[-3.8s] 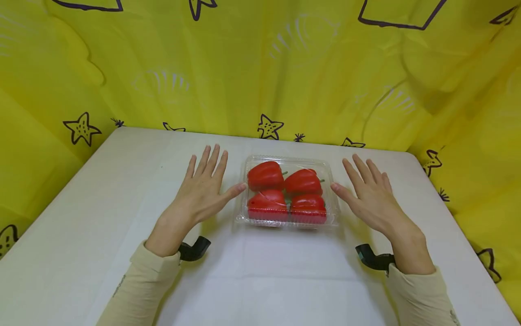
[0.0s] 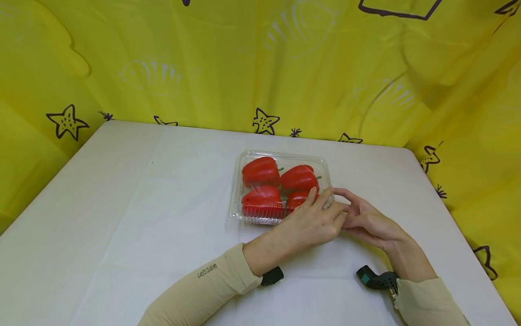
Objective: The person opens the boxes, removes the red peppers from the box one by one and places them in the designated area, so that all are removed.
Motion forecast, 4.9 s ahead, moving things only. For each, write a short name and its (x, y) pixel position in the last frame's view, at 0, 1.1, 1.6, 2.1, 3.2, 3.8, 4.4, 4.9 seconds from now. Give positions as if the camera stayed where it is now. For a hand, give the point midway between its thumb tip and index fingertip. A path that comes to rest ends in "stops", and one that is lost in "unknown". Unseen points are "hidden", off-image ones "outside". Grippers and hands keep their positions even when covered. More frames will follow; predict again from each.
left hand: (344, 213) (322, 206) (279, 192) (253, 193) (248, 192) (246, 191) (241, 190) (241, 190)
right hand: (337, 207) (338, 198) (338, 194) (338, 194) (330, 196) stops

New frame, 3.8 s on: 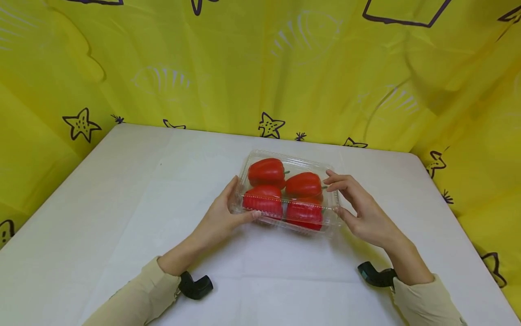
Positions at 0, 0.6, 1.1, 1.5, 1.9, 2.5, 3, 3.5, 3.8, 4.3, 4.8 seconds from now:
clear plastic clamshell box: (287, 192) (287, 192) (287, 192) (289, 191) (289, 189) (288, 182) (289, 182) (289, 183) (289, 186) (289, 191) (290, 192)
right hand: (336, 201) (336, 201) (337, 198) (339, 191) (343, 181) (344, 162) (349, 159) (344, 164) (340, 167) (336, 173) (337, 170)

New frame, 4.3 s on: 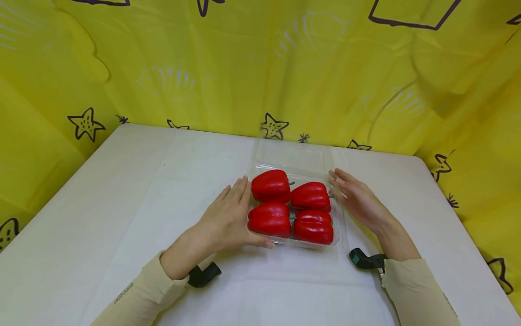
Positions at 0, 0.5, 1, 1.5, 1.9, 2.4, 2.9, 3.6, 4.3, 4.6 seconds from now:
red bell pepper: (313, 227) (313, 227) (313, 227) (313, 227) (313, 227) (313, 227) (318, 225) (323, 220) (337, 218) (345, 217)
left hand: (264, 211) (266, 212) (267, 210) (284, 210) (294, 213) (293, 212) (292, 212) (293, 212) (286, 207) (275, 205)
right hand: (340, 175) (341, 173) (344, 173) (334, 183) (325, 198) (314, 221) (305, 224) (317, 214) (324, 209) (327, 208)

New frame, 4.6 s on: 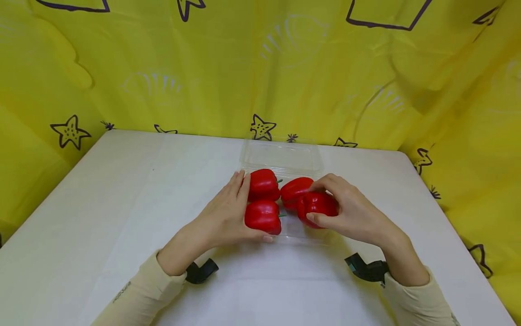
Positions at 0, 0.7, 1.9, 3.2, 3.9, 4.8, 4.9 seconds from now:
red bell pepper: (317, 209) (327, 200) (334, 191) (354, 174) (354, 180) stops
right hand: (314, 205) (320, 197) (331, 190) (351, 172) (350, 178) stops

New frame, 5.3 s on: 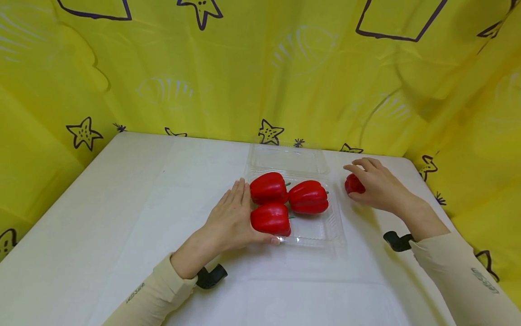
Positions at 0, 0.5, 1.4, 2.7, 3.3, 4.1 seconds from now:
right hand: (353, 182) (339, 176) (306, 204) (303, 203) (305, 206) (308, 197)

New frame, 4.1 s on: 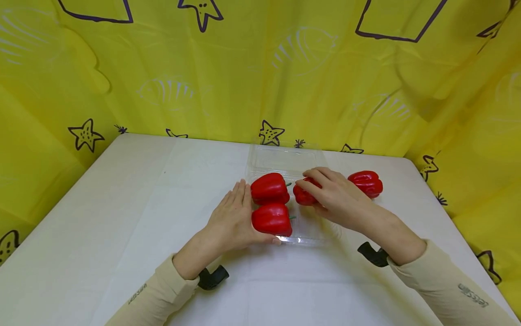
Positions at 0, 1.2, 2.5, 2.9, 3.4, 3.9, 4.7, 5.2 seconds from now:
red bell pepper: (310, 192) (339, 175) (375, 167) (387, 168) (397, 172) (394, 180) (391, 184) (389, 184)
right hand: (309, 197) (341, 175) (379, 168) (390, 168) (400, 172) (394, 180) (388, 183) (390, 175)

